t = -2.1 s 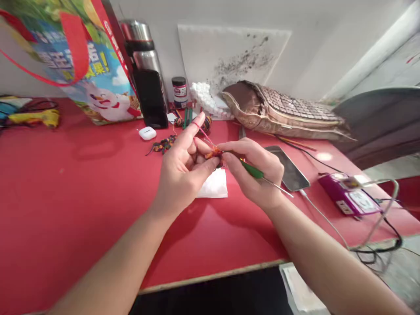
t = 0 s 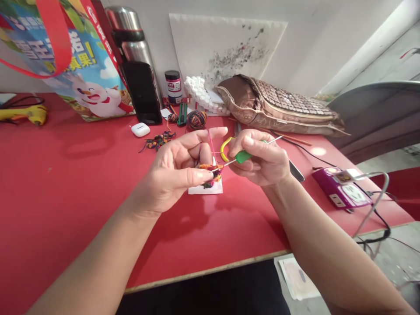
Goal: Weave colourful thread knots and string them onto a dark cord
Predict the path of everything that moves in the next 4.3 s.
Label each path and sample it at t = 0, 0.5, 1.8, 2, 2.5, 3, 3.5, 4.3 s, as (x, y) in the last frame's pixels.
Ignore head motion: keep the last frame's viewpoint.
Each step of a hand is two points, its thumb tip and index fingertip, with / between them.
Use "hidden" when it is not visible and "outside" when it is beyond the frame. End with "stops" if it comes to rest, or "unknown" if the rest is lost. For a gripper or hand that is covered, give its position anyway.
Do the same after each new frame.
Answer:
green-handled crochet hook: (249, 154) (250, 148) (232, 170) (223, 177) (228, 180) (238, 165) (241, 162) (246, 150)
multicoloured thread knot piece: (211, 174) (208, 167) (195, 156) (196, 156) (193, 150) (196, 154) (194, 158) (201, 163)
left hand: (216, 173)/(227, 134) (215, 166)/(216, 125) (198, 149)/(192, 123) (197, 150)/(193, 120) (197, 148)/(197, 111) (198, 151)/(204, 119) (200, 159)/(211, 123) (205, 161)/(214, 123)
right hand: (242, 136)/(235, 155) (241, 132)/(239, 152) (208, 164)/(203, 162) (199, 170)/(194, 157) (208, 165)/(198, 164) (217, 153)/(217, 166) (218, 151)/(225, 168) (229, 138)/(239, 153)

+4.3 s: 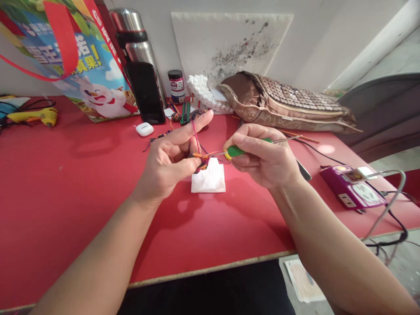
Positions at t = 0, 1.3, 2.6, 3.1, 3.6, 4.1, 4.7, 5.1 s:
green-handled crochet hook: (248, 147) (238, 149) (247, 149) (247, 145) (249, 143) (256, 143) (261, 145) (259, 146)
multicoloured thread knot piece: (202, 161) (208, 160) (209, 158) (208, 151) (207, 151) (205, 154) (207, 162) (207, 161)
left hand: (206, 159)/(216, 121) (209, 152)/(210, 113) (216, 152)/(210, 119) (215, 150)/(207, 116) (213, 150)/(208, 118) (213, 154)/(211, 119) (210, 160)/(216, 123) (211, 158)/(217, 124)
right hand: (230, 135)/(241, 151) (227, 134)/(228, 149) (227, 139)/(221, 153) (226, 135)/(222, 143) (233, 132)/(226, 142) (238, 133)/(233, 143) (242, 138)/(240, 151) (241, 138)/(237, 150)

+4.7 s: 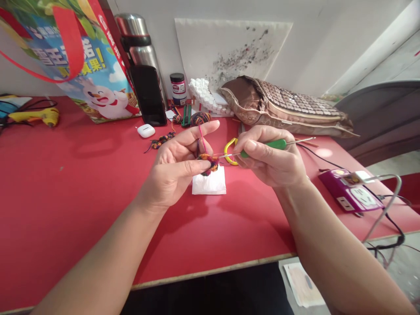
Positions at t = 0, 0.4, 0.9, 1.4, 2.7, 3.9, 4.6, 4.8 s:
green-handled crochet hook: (262, 149) (261, 149) (263, 148) (262, 147) (248, 149) (262, 150) (235, 184) (230, 187)
multicoloured thread knot piece: (209, 164) (209, 163) (211, 161) (211, 159) (215, 160) (215, 166) (209, 157) (209, 151)
left hand: (213, 162)/(219, 126) (214, 160)/(220, 127) (214, 157)/(216, 124) (216, 156)/(210, 115) (218, 156)/(210, 119) (220, 164)/(210, 117) (212, 153)/(207, 122) (216, 147)/(197, 108)
right hand: (244, 141)/(242, 153) (244, 141)/(240, 152) (246, 139)/(240, 150) (243, 136)/(240, 147) (245, 125)/(228, 147) (242, 129)/(240, 153) (205, 180)/(202, 167) (204, 170)/(201, 160)

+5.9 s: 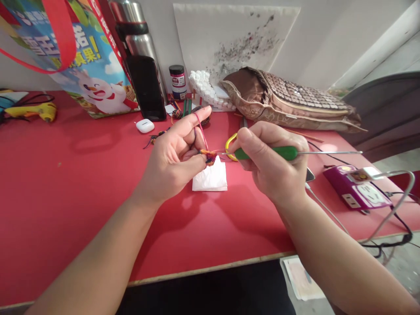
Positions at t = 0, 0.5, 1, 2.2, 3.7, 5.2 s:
green-handled crochet hook: (268, 153) (269, 149) (271, 150) (258, 149) (229, 137) (230, 136)
multicoloured thread knot piece: (208, 157) (208, 158) (212, 157) (221, 162) (204, 144) (205, 144)
left hand: (217, 153)/(214, 114) (216, 151)/(215, 111) (227, 156)/(223, 116) (225, 155)/(215, 108) (204, 139)/(189, 104) (213, 143)/(197, 102)
right hand: (237, 127)/(236, 157) (242, 119)/(240, 151) (242, 123)/(240, 153) (241, 119)/(235, 150) (226, 130)/(218, 134) (233, 124)/(220, 132)

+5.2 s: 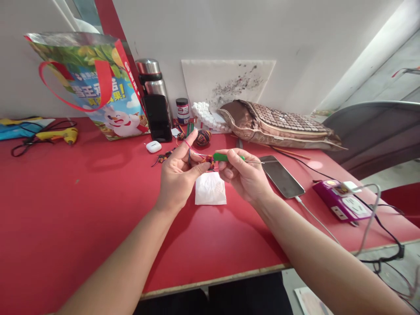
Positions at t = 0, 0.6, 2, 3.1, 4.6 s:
left hand: (214, 162)/(202, 132) (210, 160)/(201, 130) (214, 160)/(200, 131) (206, 156)/(193, 130) (205, 156)/(187, 123)
right hand: (229, 149)/(220, 154) (227, 160)/(220, 162) (227, 147)/(216, 154) (228, 149)/(218, 154) (231, 158)/(218, 155)

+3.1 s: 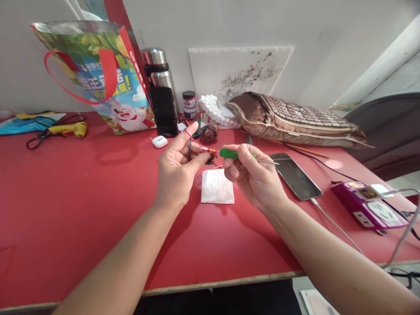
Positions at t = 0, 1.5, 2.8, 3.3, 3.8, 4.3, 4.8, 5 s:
green-handled crochet hook: (236, 155) (243, 159) (258, 158) (262, 160) (258, 157) (242, 154) (241, 157) (244, 153)
multicoloured thread knot piece: (211, 157) (210, 158) (209, 165) (210, 174) (216, 170) (212, 155) (217, 159) (217, 156)
left hand: (213, 152)/(200, 123) (213, 151)/(194, 115) (216, 160)/(209, 126) (217, 169)/(220, 135) (224, 162)/(220, 132) (216, 151)/(202, 120) (230, 157)/(212, 122) (227, 155)/(208, 117)
right hand: (240, 143)/(228, 149) (243, 154)/(228, 150) (255, 152)/(243, 153) (260, 152)/(246, 156) (258, 146)/(243, 154) (245, 141)/(231, 145) (246, 148)/(232, 152) (247, 143)/(233, 148)

